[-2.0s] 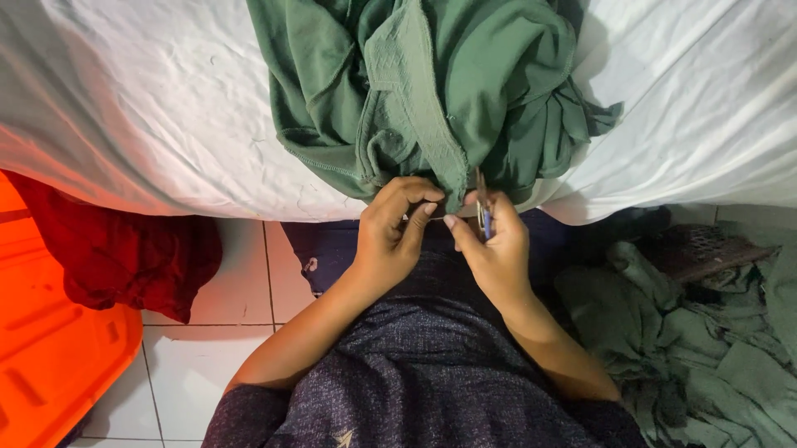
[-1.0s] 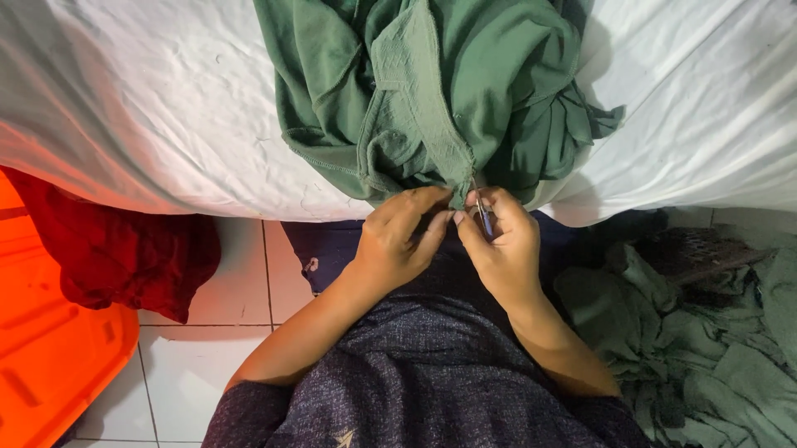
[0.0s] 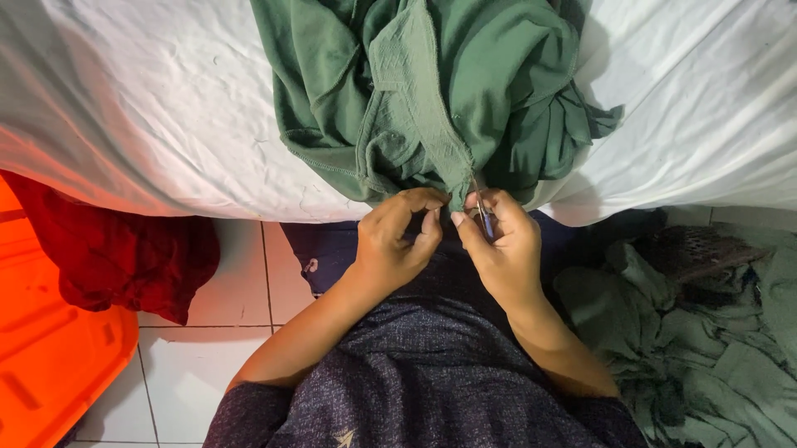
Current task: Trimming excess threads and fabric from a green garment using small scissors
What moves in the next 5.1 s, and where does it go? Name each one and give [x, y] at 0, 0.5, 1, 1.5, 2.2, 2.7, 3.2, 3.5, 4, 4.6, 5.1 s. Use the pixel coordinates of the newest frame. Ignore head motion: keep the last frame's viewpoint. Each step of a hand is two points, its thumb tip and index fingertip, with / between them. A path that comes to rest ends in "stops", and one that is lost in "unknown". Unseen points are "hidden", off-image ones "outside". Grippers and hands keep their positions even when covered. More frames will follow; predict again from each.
small thread scissors with blue handle: [483, 210] [482, 214] [460, 244] [461, 251] [457, 235] [473, 231] [492, 209] [492, 214] [497, 219] [491, 229] [491, 231]
left hand: [439, 206]/[442, 200] [444, 209]/[445, 204] [443, 208]/[446, 204] [447, 208]/[448, 205] [445, 206]/[446, 203] [446, 207]/[446, 203] [446, 215]/[443, 200] [444, 210]/[442, 210] [423, 208]/[429, 210] [436, 215]/[441, 210] [445, 214]/[446, 206]
right hand: [458, 214]/[462, 209] [456, 215]/[458, 210] [471, 252]/[443, 252] [469, 249]/[443, 250] [464, 234]/[442, 246] [483, 230]/[456, 231] [462, 211]/[464, 208] [469, 210]/[467, 212] [475, 215]/[470, 221] [471, 215]/[466, 226] [477, 218]/[468, 232]

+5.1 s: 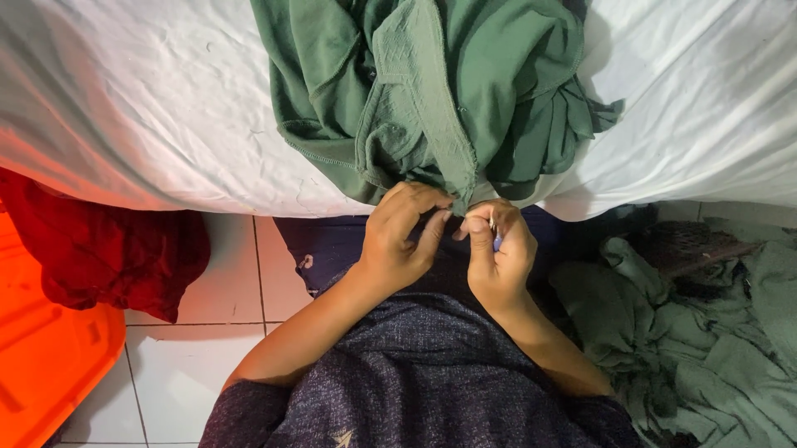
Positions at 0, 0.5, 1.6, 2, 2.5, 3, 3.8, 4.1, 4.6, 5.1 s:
small thread scissors with blue handle: [494, 225] [486, 218] [475, 210] [454, 245] [445, 243] [443, 233] [438, 217] [441, 217] [448, 226] [478, 228]
left hand: [449, 208]/[450, 200] [437, 200]/[443, 193] [427, 194]/[433, 196] [429, 198]/[433, 198] [423, 198]/[426, 200] [429, 199]/[432, 209] [424, 195]/[431, 209] [425, 196]/[430, 210] [416, 192]/[423, 206] [402, 197]/[414, 212]
right hand: [480, 213]/[470, 226] [457, 209]/[463, 205] [475, 217]/[451, 204] [461, 247]/[430, 245] [451, 240]/[422, 249] [449, 229]/[422, 234] [445, 221]/[426, 236] [448, 221]/[429, 237] [461, 222]/[430, 232] [491, 226]/[457, 223]

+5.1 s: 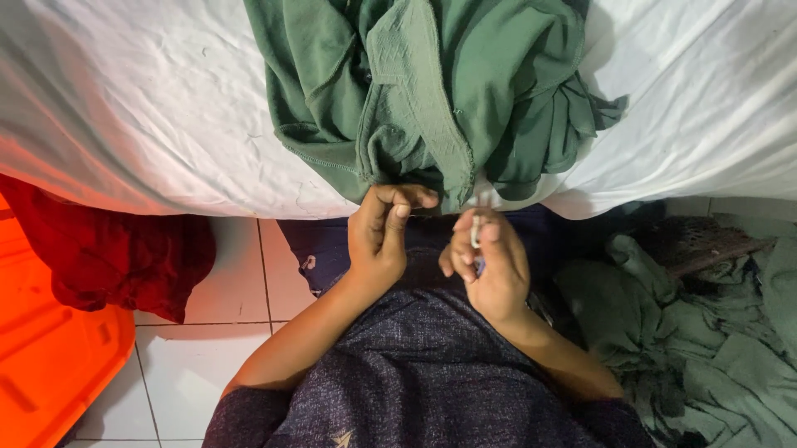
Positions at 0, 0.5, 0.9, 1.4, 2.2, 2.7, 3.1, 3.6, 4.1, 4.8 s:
small thread scissors with blue handle: [477, 229] [493, 198] [495, 183] [492, 203] [494, 222] [484, 228] [478, 211] [485, 228] [510, 222] [498, 228]
left hand: [398, 199]/[411, 214] [447, 242]/[449, 235] [440, 209]/[438, 202] [424, 198]/[435, 196] [434, 209]/[438, 209] [434, 205]/[438, 204] [445, 212]/[440, 205] [442, 204]/[440, 202] [436, 205]/[435, 211] [430, 211]/[429, 234]
right hand: [490, 227]/[456, 224] [460, 204]/[470, 193] [466, 191]/[464, 193] [451, 206]/[462, 195] [478, 208]/[470, 221] [461, 208]/[463, 211] [466, 193]/[467, 201] [465, 202]/[468, 198] [495, 208]/[485, 216] [483, 208]/[478, 213]

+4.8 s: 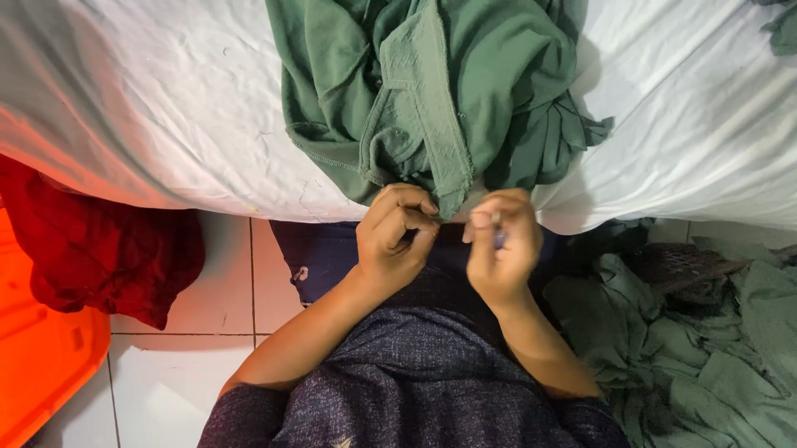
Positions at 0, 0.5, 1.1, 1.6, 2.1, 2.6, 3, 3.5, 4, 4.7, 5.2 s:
small thread scissors with blue handle: [498, 225] [504, 221] [506, 202] [512, 198] [508, 197] [505, 198] [506, 196] [470, 238] [505, 219] [495, 191] [501, 189]
left hand: [434, 207]/[433, 228] [433, 211]/[434, 232] [441, 198]/[430, 176] [429, 190]/[426, 184] [430, 182]/[436, 193] [445, 188]/[446, 190] [433, 189]/[438, 198] [424, 194]/[432, 197] [438, 215]/[443, 229] [444, 189]/[441, 184] [423, 187]/[431, 201]
right hand: [485, 206]/[479, 211] [490, 207]/[482, 212] [472, 199]/[480, 196] [478, 198]/[484, 195] [477, 196]/[481, 194] [473, 198]/[479, 196] [474, 198]/[480, 197] [481, 239]/[449, 230] [490, 224]/[480, 212] [465, 199]/[473, 188] [465, 197]/[472, 187]

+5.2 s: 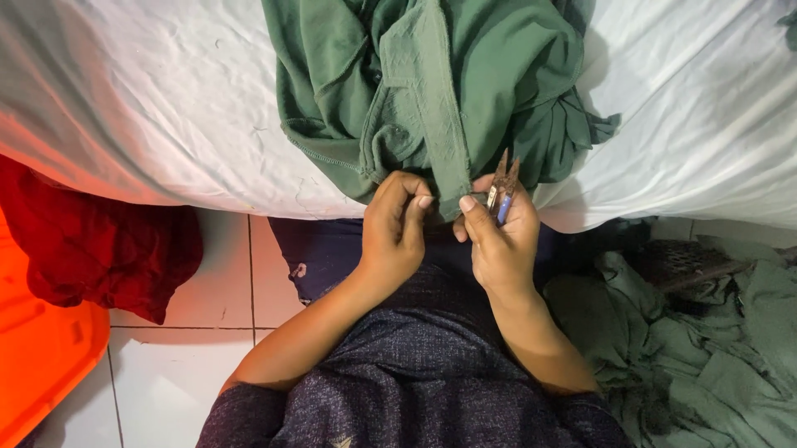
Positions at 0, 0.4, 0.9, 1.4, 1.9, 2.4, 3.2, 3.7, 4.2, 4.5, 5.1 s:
small thread scissors with blue handle: [502, 189] [507, 188] [508, 208] [527, 180] [498, 203] [502, 225] [516, 210] [505, 211] [478, 212] [477, 208] [451, 254]
left hand: [422, 188]/[430, 202] [443, 214]/[431, 209] [445, 206]/[440, 193] [439, 206]/[439, 194] [443, 208]/[434, 192] [442, 208]/[436, 191] [441, 207]/[440, 195] [434, 203]/[434, 189] [434, 203]/[437, 202] [421, 197]/[426, 202] [424, 196]/[432, 203]
right hand: [465, 197]/[473, 186] [467, 196]/[476, 186] [479, 191]/[487, 188] [502, 184]/[492, 198] [467, 203]/[476, 199] [455, 208]/[477, 207] [478, 204]/[483, 204] [468, 208]/[474, 204] [446, 213]/[452, 206] [460, 223]/[453, 209] [459, 247]/[429, 260]

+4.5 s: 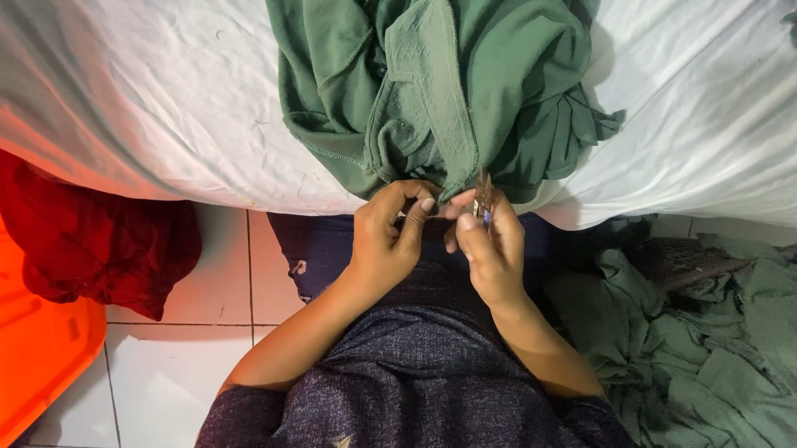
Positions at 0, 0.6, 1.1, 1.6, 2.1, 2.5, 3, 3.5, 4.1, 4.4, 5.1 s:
small thread scissors with blue handle: [482, 204] [455, 250] [453, 246] [448, 230] [509, 208] [509, 194] [508, 200] [525, 193] [507, 188] [492, 191] [508, 179]
left hand: [426, 193]/[432, 198] [430, 192]/[438, 199] [434, 195]/[440, 203] [434, 203]/[437, 210] [456, 251]/[444, 255] [446, 215]/[449, 204] [444, 208]/[448, 203] [446, 224]/[444, 237] [449, 186]/[453, 176] [451, 186]/[451, 182] [453, 231]/[448, 241]
right hand: [465, 219]/[458, 205] [463, 243]/[433, 257] [462, 240]/[434, 255] [455, 226]/[431, 239] [470, 212]/[483, 196] [475, 199]/[477, 193] [471, 200]/[474, 196] [490, 195]/[489, 189] [477, 198]/[478, 193] [465, 192]/[462, 195] [487, 188]/[485, 184]

